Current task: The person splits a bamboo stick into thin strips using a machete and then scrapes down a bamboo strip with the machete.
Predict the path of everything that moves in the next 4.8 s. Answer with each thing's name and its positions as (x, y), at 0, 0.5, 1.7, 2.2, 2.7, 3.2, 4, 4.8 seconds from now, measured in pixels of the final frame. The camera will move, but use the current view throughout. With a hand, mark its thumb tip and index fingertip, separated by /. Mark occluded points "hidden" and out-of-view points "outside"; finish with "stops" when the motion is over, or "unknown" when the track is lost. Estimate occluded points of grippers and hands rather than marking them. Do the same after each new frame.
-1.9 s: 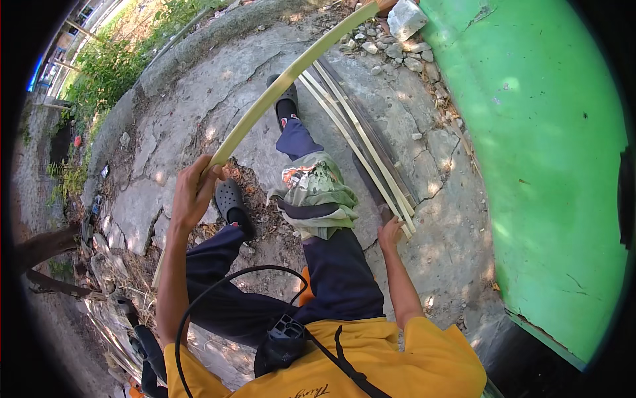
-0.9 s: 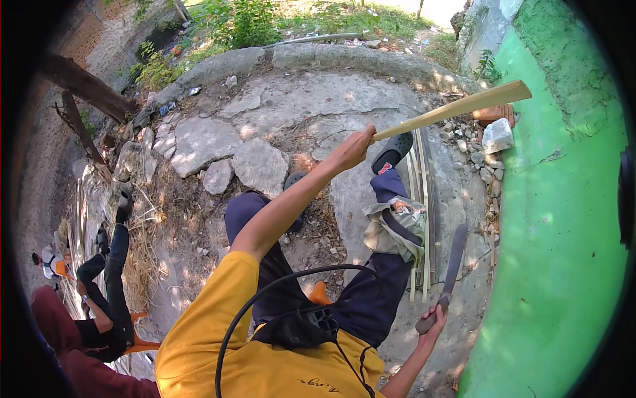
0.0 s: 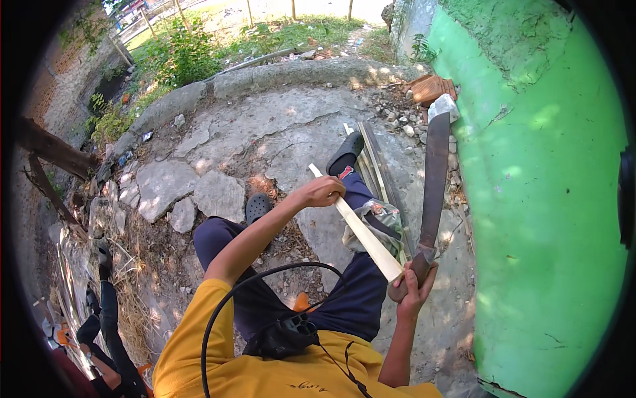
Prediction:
machete with wooden handle: (431, 214) (463, 189) (409, 209) (403, 215) (392, 220) (395, 223) (373, 196) (350, 202)
long bamboo strip: (343, 207) (354, 197) (305, 151) (335, 191) (335, 194) (338, 195) (329, 181) (323, 184)
left hand: (335, 193)/(339, 193) (348, 188)/(349, 185) (310, 154)/(315, 153) (349, 188)/(335, 190) (349, 191)/(333, 191) (349, 211)/(356, 197) (339, 192)/(349, 176) (344, 188)/(326, 178)
right hand: (410, 268)/(421, 258) (414, 250)/(437, 226) (389, 269)/(379, 245) (383, 283)/(389, 273) (378, 281)/(381, 275) (382, 280)/(387, 268) (360, 267)/(368, 255) (344, 265)/(356, 252)

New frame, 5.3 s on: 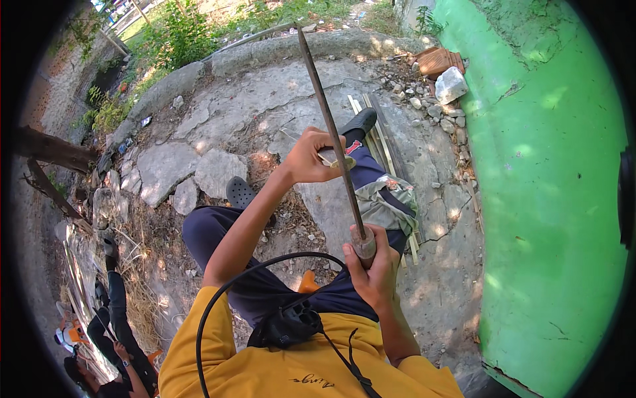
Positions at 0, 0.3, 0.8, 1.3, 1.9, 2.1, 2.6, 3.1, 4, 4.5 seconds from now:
machete with wooden handle: (346, 174) (348, 161) (324, 34) (301, 70) (268, 35) (262, 42) outside (219, 62) (222, 36) (311, 73)
long bamboo strip: (326, 159) (324, 146) (269, 71) (229, 81) (262, 87) (262, 96) (237, 64) (244, 104) (250, 103) (213, 92)
left hand: (350, 161)/(327, 154) (345, 151)/(339, 140) (294, 47)/(283, 74) (239, 1)/(238, 34) (283, 75)/(272, 93) (285, 98)/(272, 114) (265, 56)/(247, 78) (267, 105)/(250, 118) (273, 118)/(266, 113) (213, 166)/(209, 160)
right hand: (345, 244)/(358, 230) (346, 234)/(359, 221) (320, 79)/(342, 94) outside (268, 73)/(292, 86) (260, 74)/(282, 92) outside/(260, 30) (219, 90)/(249, 104) (229, 62)/(253, 93) outside/(275, 24)

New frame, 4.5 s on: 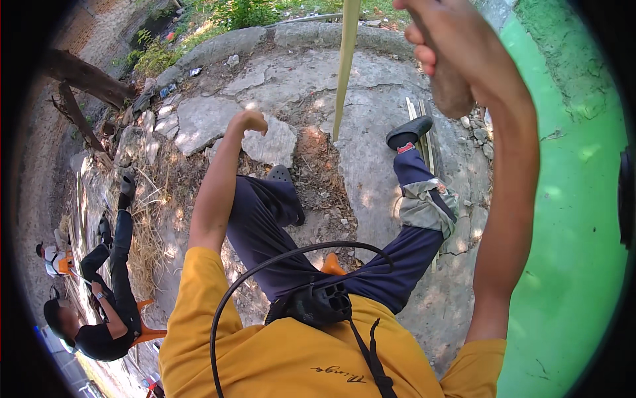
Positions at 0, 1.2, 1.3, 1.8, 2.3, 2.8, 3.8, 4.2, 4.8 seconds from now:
machete with wooden handle: (442, 70) (407, 15) (407, 18) (411, 29) (412, 38) (506, 47) (431, 33) (396, 56) (400, 83)
long bamboo strip: (347, 50) (388, 47) (389, 51) (390, 61) (379, 73) (383, 81) (395, 62) (382, 80) (389, 71)
left hand: (265, 129)/(261, 124) (270, 135)/(264, 117) (272, 135)/(266, 118) (272, 133)/(266, 118) (273, 133)/(268, 119) (278, 130)/(275, 117) (283, 132)/(281, 115) (283, 129)/(280, 118) (286, 127)/(282, 122)
right hand: outside/(419, 18) (408, 19)/(417, 42) (400, 33)/(410, 55) (411, 40)/(416, 65) (415, 28)/(419, 48) (467, 2)/(465, 22) (432, 38)/(433, 56) (402, 67)/(405, 84) (404, 75)/(405, 93)

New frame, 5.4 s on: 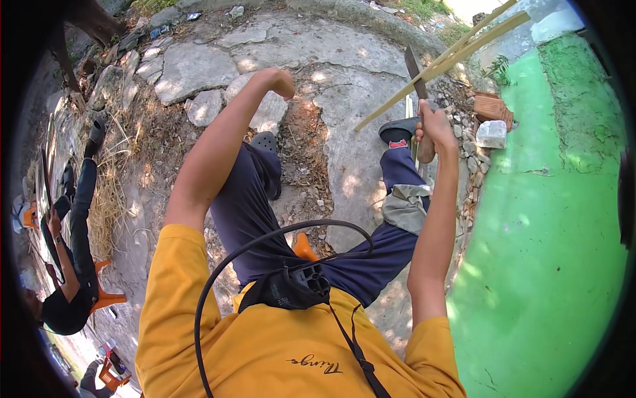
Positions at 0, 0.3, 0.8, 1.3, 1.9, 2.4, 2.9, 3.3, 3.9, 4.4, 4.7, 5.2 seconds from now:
machete with wooden handle: (420, 92) (433, 80) (399, 99) (418, 81) (400, 111) (392, 128) (416, 126) (386, 132) (414, 93) (397, 113) (432, 80) (379, 132)
long bamboo strip: (429, 74) (440, 65) (419, 68) (426, 60) (424, 73) (425, 86) (456, 98) (416, 82) (450, 65) (445, 79) (456, 59) (418, 72)
right hand: (427, 92)/(422, 108) (433, 87)/(425, 102) (395, 109)/(391, 129) (416, 100)/(412, 117) (393, 121)/(389, 133) (383, 144)/(381, 150) (406, 145)/(399, 153) (380, 139)/(385, 146) (401, 114)/(393, 121) (390, 126)/(385, 135) (417, 98)/(409, 108) (373, 140)/(374, 148)

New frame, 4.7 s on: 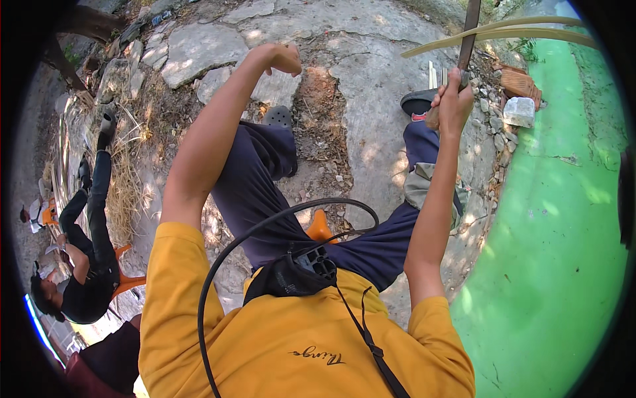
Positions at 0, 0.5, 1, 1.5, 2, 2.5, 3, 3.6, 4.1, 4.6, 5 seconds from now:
machete with wooden handle: (466, 52) (407, 104) (439, 62) (387, 109) (428, 62) (380, 118) (376, 128) (366, 138) (381, 99) (366, 125) (363, 134)
long bamboo strip: (492, 31) (449, 41) (476, 23) (409, 33) (457, 24) (370, 21) (365, 19) (376, 17) outside (364, 16) (363, 27)
wider bamboo strip: hidden hidden hidden hidden hidden (401, 20) (405, 25) (424, 19) (420, 7) (409, 25) (397, 33)
left hand: (293, 72)/(292, 49) (295, 72)/(293, 52) (302, 70)/(299, 50) (299, 73)/(296, 51) (295, 71)/(291, 51) (323, 61)/(310, 31) outside (411, 20)/(414, 16) outside (390, 29)/outside (383, 12)/outside
right hand: (449, 70)/(440, 81) (401, 113)/(402, 122) (430, 78)/(427, 88) (380, 117)/(386, 122) (419, 80)/(415, 90) (372, 126)/(378, 131) (370, 139)/(376, 141) (363, 146)/(367, 147) (375, 117)/(380, 119) (359, 139)/(365, 142) (360, 145)/(366, 145)

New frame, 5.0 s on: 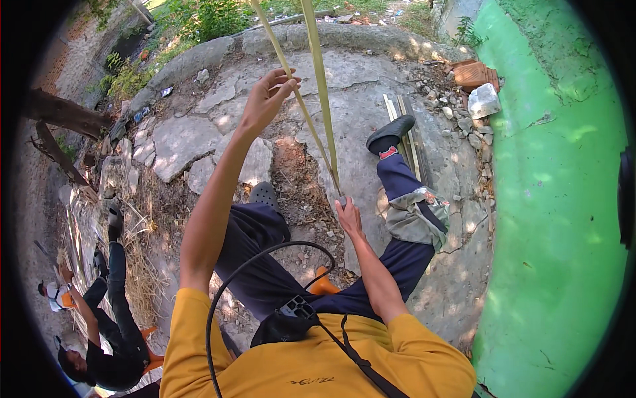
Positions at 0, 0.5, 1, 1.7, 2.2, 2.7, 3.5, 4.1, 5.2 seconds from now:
machete with wooden handle: (337, 187) (334, 188) (332, 183) (328, 190) (330, 184) (324, 183) (329, 171) (327, 181) (363, 166)
long bamboo strip: (297, 95) (288, 93) (294, 96) (264, 95) (255, 93) (253, 89) (251, 95) (251, 98) (269, 70)
wider bamboo strip: (322, 90) (320, 97) (320, 98) (290, 90) (288, 78) (300, 75) (332, 106) stops
left hand: (297, 80)/(290, 66) (256, 80)/(256, 52) (275, 54)/(271, 38) (264, 64)/(271, 59) (276, 59)/(273, 50) (253, 44)/(267, 47) (234, 62)/(242, 74) (236, 65)/(233, 83) (276, 35)/(280, 44)
right hand: (336, 198)/(343, 196) (337, 199)/(345, 197) (333, 193)/(340, 192) (331, 196)/(337, 197) (329, 190)/(337, 190) (327, 192)/(334, 193) (331, 186)/(332, 191) (331, 193)/(335, 197) (363, 182)/(360, 190)

